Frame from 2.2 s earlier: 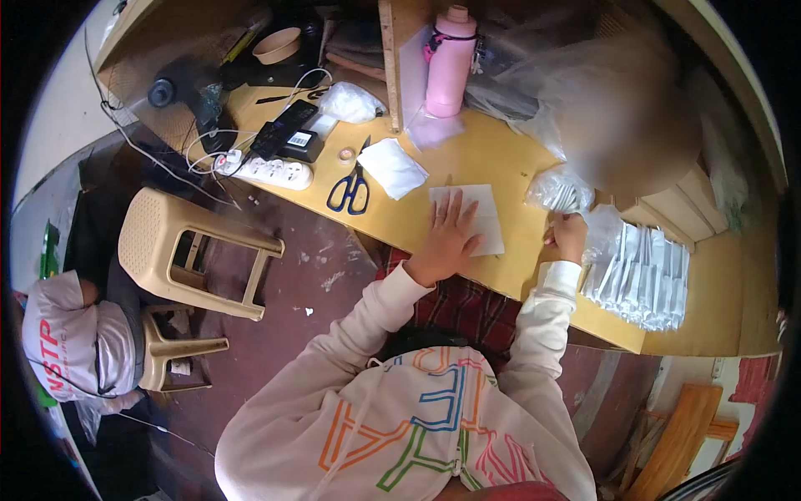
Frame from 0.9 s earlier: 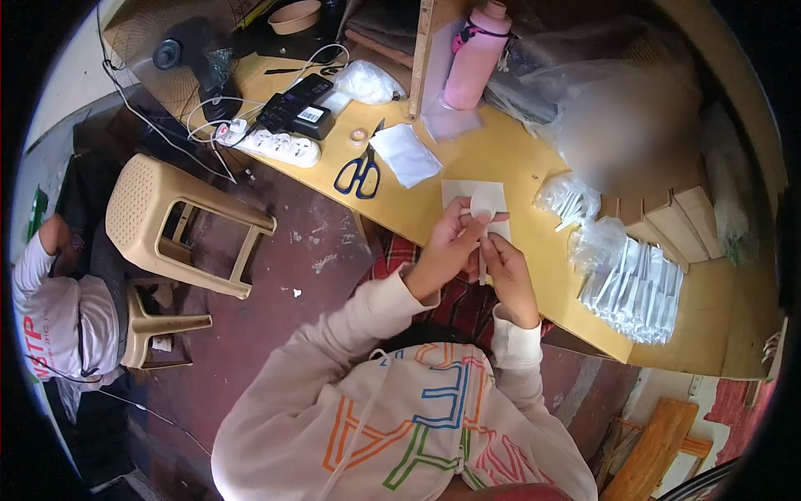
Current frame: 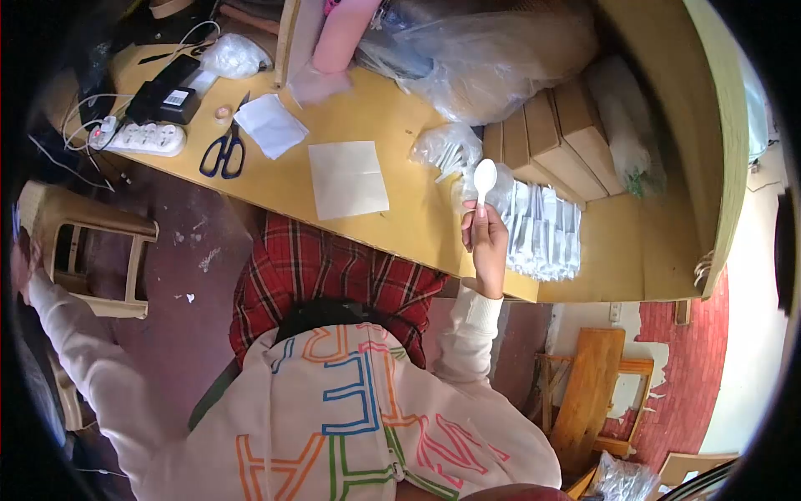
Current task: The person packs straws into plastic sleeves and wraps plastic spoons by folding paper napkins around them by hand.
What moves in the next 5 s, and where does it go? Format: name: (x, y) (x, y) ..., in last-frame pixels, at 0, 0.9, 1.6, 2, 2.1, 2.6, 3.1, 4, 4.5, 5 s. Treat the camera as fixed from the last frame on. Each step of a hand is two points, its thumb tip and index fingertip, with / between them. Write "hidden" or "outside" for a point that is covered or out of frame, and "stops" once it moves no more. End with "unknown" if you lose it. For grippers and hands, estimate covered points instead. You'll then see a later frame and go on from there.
white paper napkin: (348, 179) (348, 179) (344, 151) (347, 154) (348, 155) stops
white plastic spoon: (482, 198) (473, 208) hidden hidden hidden hidden (435, 169) (386, 179) (403, 186) (326, 190)
bunch of pale lavender plastic forks: hidden hidden (326, 75) (437, 116) (441, 122) (425, 124) stops
single pale lavender plastic fork: hidden hidden hidden hidden hidden (412, 134) (404, 124) (379, 193) (398, 195) (324, 200)
right hand: (480, 209)/(464, 205) (473, 217)/(458, 215) (357, 177)/(367, 158) (356, 184)/(365, 174) (355, 186)/(363, 183) (361, 183)/(370, 173) (429, 182)/(419, 180) (390, 189)/(381, 175) (402, 194)/(389, 190) (333, 203)/(316, 212)

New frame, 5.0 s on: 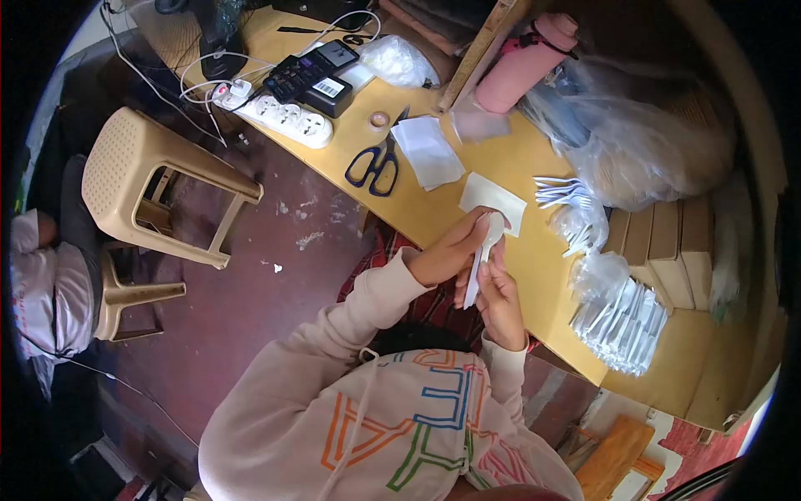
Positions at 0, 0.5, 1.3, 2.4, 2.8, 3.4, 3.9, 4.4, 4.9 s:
white paper napkin: (493, 202) (493, 202) (493, 202) (493, 202) (493, 202) (493, 202) (503, 208) (510, 190) (510, 190)
white plastic spoon: (483, 253) (479, 260) (517, 249) (550, 262) (545, 263) (536, 260) (542, 257) stops
left hand: (487, 223)/(503, 222) (496, 271)/(498, 232) (358, 93)/(332, 73) (432, 144)/(419, 117) (359, 88)/(336, 71) (463, 165)/(457, 127) (494, 214)/(501, 188) (369, 93)/(351, 71) (351, 86)/(331, 66)
right hand: (484, 266)/(464, 267) (479, 276)/(454, 272) (514, 260)/(502, 266) (547, 273)/(536, 276) (541, 274)/(530, 279) (534, 271)/(524, 273) (540, 267)/(533, 259) stops

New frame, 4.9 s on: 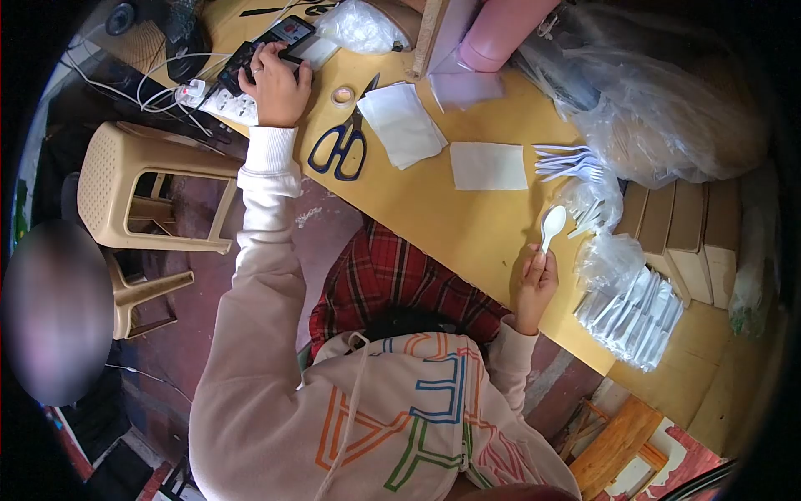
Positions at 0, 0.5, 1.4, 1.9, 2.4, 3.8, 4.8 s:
white paper napkin: (488, 167) (488, 167) (487, 169) (488, 173) (488, 176) (480, 182) (478, 190)
white plastic spoon: (547, 240) (546, 240) (542, 240) (534, 242) (531, 240) stops
left hand: (306, 64)/(280, 47) (310, 55)/(284, 36) (470, 186)/(479, 155) (487, 210)/(488, 174) (475, 201)/(477, 180) (456, 233)/(467, 213) (457, 226)/(461, 215)
right hand: (541, 253)/(530, 246) (540, 254)/(529, 247) (539, 252)/(527, 249) (530, 253)/(518, 256) (529, 251)/(518, 247) stops

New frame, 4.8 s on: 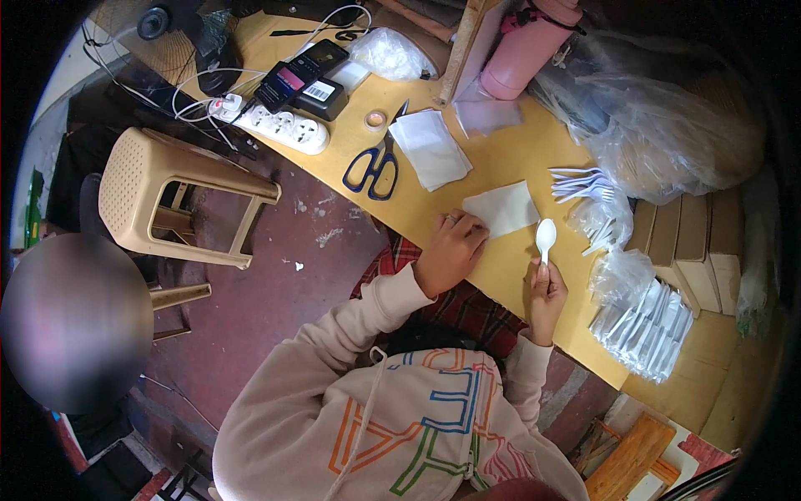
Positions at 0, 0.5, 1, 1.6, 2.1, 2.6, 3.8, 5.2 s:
white paper napkin: (501, 210) (499, 212) (491, 213) (482, 207) (498, 234) (502, 250) stops
white plastic spoon: (544, 254) (545, 254) (545, 255) (544, 256) (526, 252) stops
left hand: (481, 245)/(485, 234) (475, 237)/(480, 229) (472, 241)/(477, 230) (472, 243)/(474, 235) (486, 274)/(493, 263) (393, 126)/(385, 108) (344, 76)/(323, 54) (345, 84)/(319, 57)
right hand: (543, 265)/(533, 259) (544, 265)/(534, 262) (543, 266)/(533, 264) (543, 267)/(532, 262) (527, 265)/(513, 259) (531, 265)/(520, 258) stops

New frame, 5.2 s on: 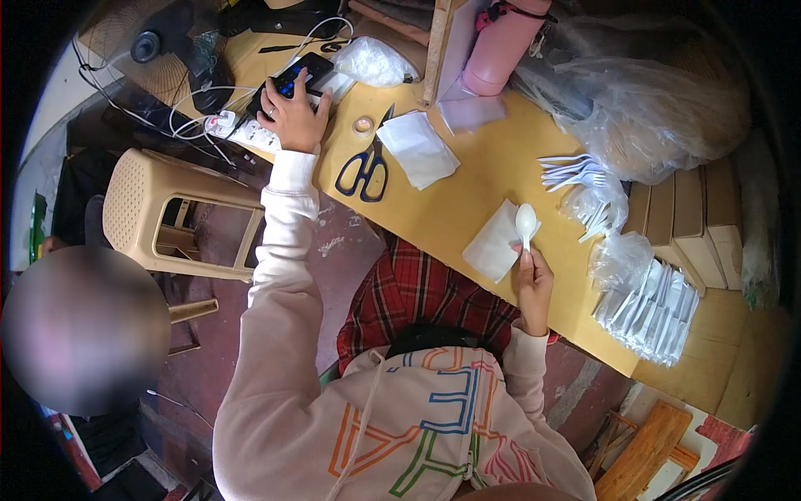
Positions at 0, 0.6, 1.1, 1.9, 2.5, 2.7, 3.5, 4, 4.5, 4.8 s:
white paper napkin: (494, 242) (494, 242) (494, 242) (494, 242) (494, 242) (494, 242) (435, 225) (443, 190) (455, 217) (454, 216)
white plastic spoon: (526, 242) (526, 242) (526, 243) (526, 243) (526, 242) (526, 242) (468, 220) (491, 218) (538, 260) (527, 266)
single pale lavender plastic fork: hidden hidden hidden hidden hidden hidden (462, 217) (485, 215) hidden hidden
left hand: (331, 94)/(304, 70) (332, 94)/(308, 74) (332, 94)/(310, 72) (332, 95)/(304, 69) (301, 116)/(245, 106) (311, 115)/(260, 97) (426, 194)/(437, 183) (442, 195)/(438, 182) (488, 248)/(486, 236) (479, 242)/(481, 233)
right hand: (524, 254)/(514, 250) (524, 255)/(514, 250) (525, 254)/(515, 247) (524, 256)/(513, 252) (524, 256)/(514, 250) (524, 255)/(514, 250) (473, 235)/(459, 235) (497, 233)/(482, 233) (539, 273)/(527, 269) (529, 281)/(517, 276)

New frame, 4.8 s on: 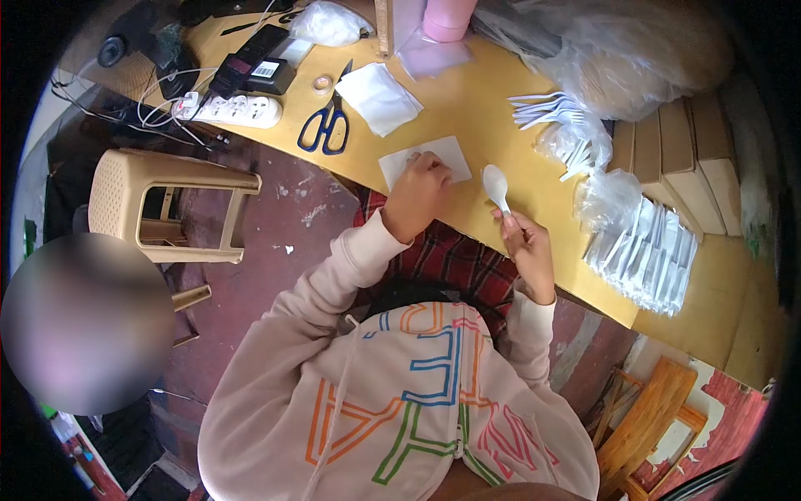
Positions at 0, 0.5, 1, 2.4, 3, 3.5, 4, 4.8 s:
white paper napkin: (424, 163) (423, 163) (425, 163) (426, 187) (430, 190) (444, 202) (437, 210) (424, 201)
white plastic spoon: (503, 204) (493, 207) (492, 205) (468, 197) (476, 212) (499, 230) (494, 238) (473, 218)
left hand: (448, 183)/(450, 173) (445, 178)/(445, 175) (442, 174)/(442, 171) (451, 181)/(451, 175) (454, 190)/(457, 189) (482, 200)/(480, 202) (476, 204)/(473, 212) (449, 183)/(448, 194)
right hand: (506, 220)/(494, 216) (498, 221)/(488, 214) (498, 218)/(487, 219) (477, 209)/(484, 200) (478, 223)/(496, 195) (504, 240)/(511, 218) (501, 249)/(499, 228) (484, 230)/(470, 210)

